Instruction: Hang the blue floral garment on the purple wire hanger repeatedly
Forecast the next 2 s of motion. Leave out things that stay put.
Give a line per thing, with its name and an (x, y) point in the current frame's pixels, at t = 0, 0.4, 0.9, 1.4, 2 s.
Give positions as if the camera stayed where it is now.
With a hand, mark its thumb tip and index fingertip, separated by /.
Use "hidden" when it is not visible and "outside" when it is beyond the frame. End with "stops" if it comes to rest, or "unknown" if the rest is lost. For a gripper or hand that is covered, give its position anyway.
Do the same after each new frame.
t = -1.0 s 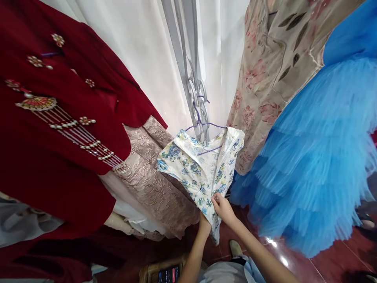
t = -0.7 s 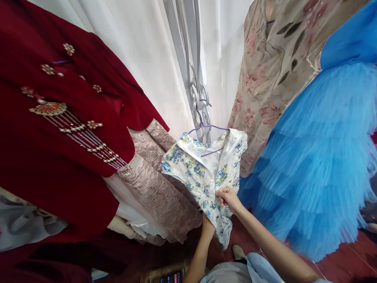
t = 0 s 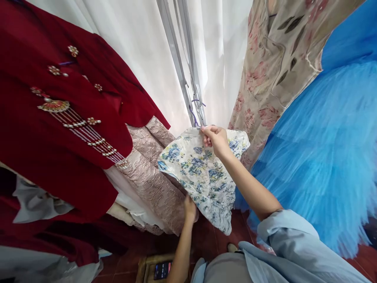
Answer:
blue floral garment: (205, 173) (214, 164) (202, 163) (200, 172) (234, 216)
left hand: (185, 189)/(185, 189) (193, 140)/(195, 135) (153, 126)/(155, 126) unknown
right hand: (200, 127)/(202, 135) (199, 133)/(203, 140) (198, 171)/(202, 176) (198, 189)/(201, 186) (238, 200)/(245, 202)

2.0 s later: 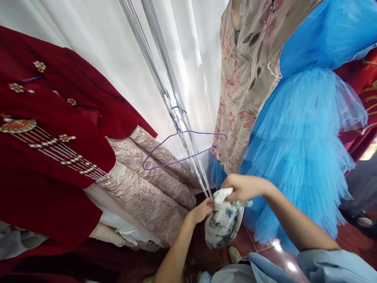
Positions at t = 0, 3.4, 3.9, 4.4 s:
blue floral garment: (224, 219) (192, 180) (196, 183) (197, 177)
right hand: (226, 202)/(232, 204) (198, 207)/(198, 207) (203, 202)/(206, 207) (182, 132)/(186, 138)

